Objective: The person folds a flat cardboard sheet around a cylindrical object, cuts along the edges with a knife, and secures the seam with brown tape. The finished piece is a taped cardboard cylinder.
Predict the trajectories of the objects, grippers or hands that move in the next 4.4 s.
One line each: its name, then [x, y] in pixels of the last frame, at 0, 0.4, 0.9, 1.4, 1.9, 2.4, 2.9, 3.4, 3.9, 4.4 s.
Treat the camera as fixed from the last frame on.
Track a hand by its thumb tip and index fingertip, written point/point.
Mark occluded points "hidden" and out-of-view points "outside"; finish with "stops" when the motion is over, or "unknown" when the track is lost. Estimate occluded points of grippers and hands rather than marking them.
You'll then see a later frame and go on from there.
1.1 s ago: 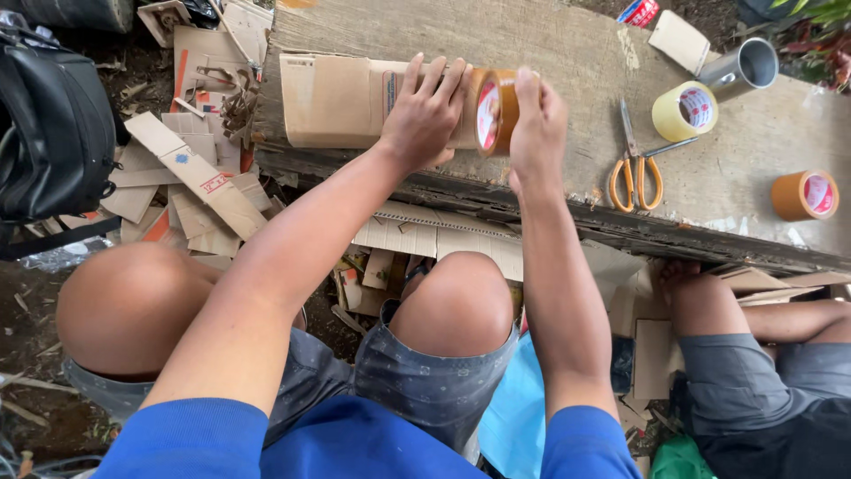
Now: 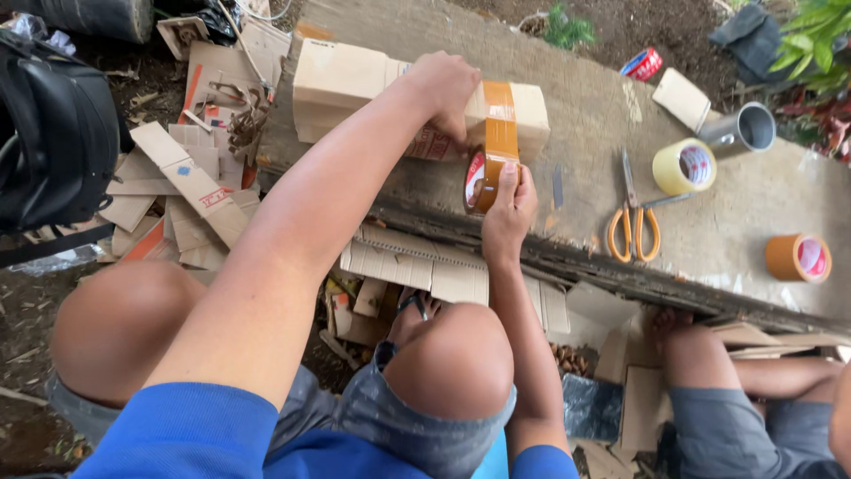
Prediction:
folded cardboard tube with red print: [415, 104] [394, 73] [409, 58] [416, 79] [420, 82] [405, 57] [405, 57] [405, 57] [405, 57] [397, 55]
brown tape roll: [489, 182] [502, 79] [499, 75] [478, 169] [476, 193] [471, 173] [472, 165] [467, 174] stops
small dark knife blade: [557, 186] [557, 186] [557, 186] [557, 186] [557, 186] [558, 171] [558, 153] [499, 143] hidden hidden
left hand: [457, 150]/[462, 87] [460, 102]/[470, 31] [456, 104]/[470, 11] [475, 123]/[520, 66] [460, 135]/[518, 130] [486, 165]/[485, 126] [476, 163]/[480, 137] [474, 162]/[466, 139] [461, 167]/[466, 148] [469, 160]/[473, 147]
right hand: [514, 165]/[493, 167] [523, 69]/[510, 63] [536, 42]/[515, 55] [500, 146]/[484, 154] [493, 176]/[479, 182] [537, 165]/[541, 164] [556, 163]/[561, 158] [512, 131]/[503, 127] [503, 130]/[519, 97] [460, 107]/[476, 25]

